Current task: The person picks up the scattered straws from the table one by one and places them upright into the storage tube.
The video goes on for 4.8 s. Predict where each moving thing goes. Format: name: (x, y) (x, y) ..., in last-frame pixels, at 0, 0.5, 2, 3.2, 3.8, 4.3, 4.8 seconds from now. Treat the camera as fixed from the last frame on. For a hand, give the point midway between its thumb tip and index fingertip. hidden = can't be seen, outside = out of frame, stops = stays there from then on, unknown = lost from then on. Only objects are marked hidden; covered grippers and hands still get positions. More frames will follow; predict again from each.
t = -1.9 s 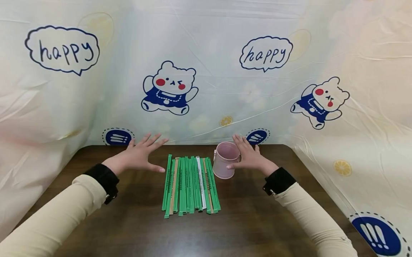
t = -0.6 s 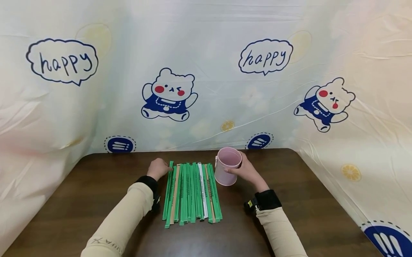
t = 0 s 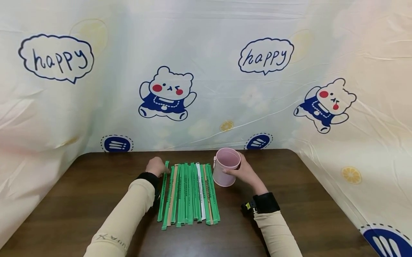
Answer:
green wrapped straw: (164, 191) (160, 190) (196, 123) (217, 142) (219, 145) stops
left hand: (161, 174) (161, 172) (188, 103) (211, 132) (212, 138) (212, 141) (211, 143)

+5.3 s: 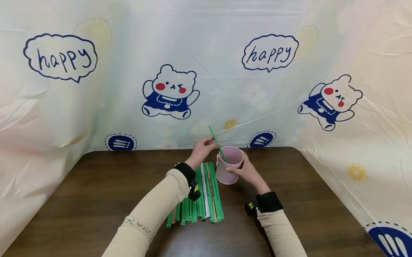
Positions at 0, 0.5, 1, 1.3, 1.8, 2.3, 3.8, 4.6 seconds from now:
green wrapped straw: (169, 221) (169, 221) (169, 221) (172, 195) (172, 195) (172, 196) (173, 166) (198, 125)
left hand: (211, 141) (179, 149) (169, 174) (169, 174) (168, 173) (170, 174) (172, 142) (189, 103)

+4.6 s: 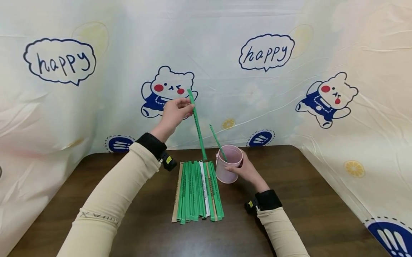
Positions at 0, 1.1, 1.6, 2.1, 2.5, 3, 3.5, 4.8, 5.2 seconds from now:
green wrapped straw: (197, 125) (219, 137) (219, 141) stops
left hand: (187, 103) (209, 123) (211, 133) (212, 138) (211, 140) (208, 139) (185, 146) (174, 171) (173, 170)

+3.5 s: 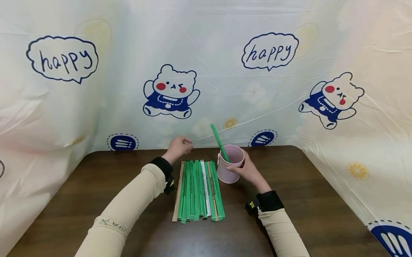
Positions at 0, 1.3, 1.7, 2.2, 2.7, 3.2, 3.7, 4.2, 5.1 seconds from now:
brown wrapped straw: (178, 192) (177, 191) (177, 190) (176, 185) (187, 174) (193, 146) (204, 120) (218, 128) (219, 143)
left hand: (187, 145) (175, 170) (174, 169) (173, 163) (182, 149) (184, 120) (189, 95) (205, 106) (209, 133)

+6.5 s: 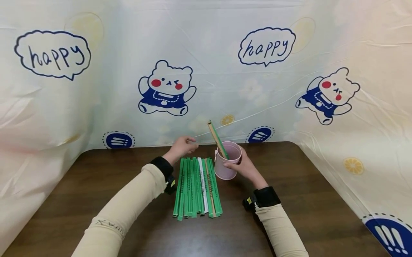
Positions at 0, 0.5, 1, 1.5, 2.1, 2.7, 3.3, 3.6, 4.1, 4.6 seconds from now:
green wrapped straw: (178, 188) (178, 188) (177, 186) (168, 186) (168, 186) (181, 165) (194, 130) (201, 119) (213, 128) (214, 138)
left hand: (191, 145) (172, 166) (175, 168) (173, 167) (170, 166) (179, 141) (181, 107) (186, 97) (199, 106) (205, 127)

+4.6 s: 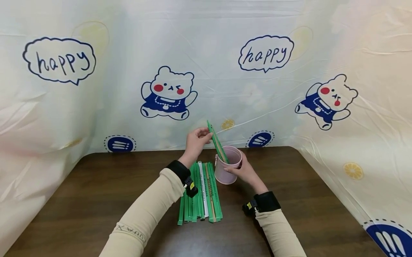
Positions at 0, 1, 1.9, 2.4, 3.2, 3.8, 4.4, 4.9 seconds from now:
green wrapped straw: (182, 206) (182, 206) (182, 206) (181, 190) (167, 192) (181, 161) (198, 131) (212, 126)
left hand: (205, 131) (206, 140) (176, 170) (177, 172) (169, 170) (174, 138) (183, 109) (197, 104)

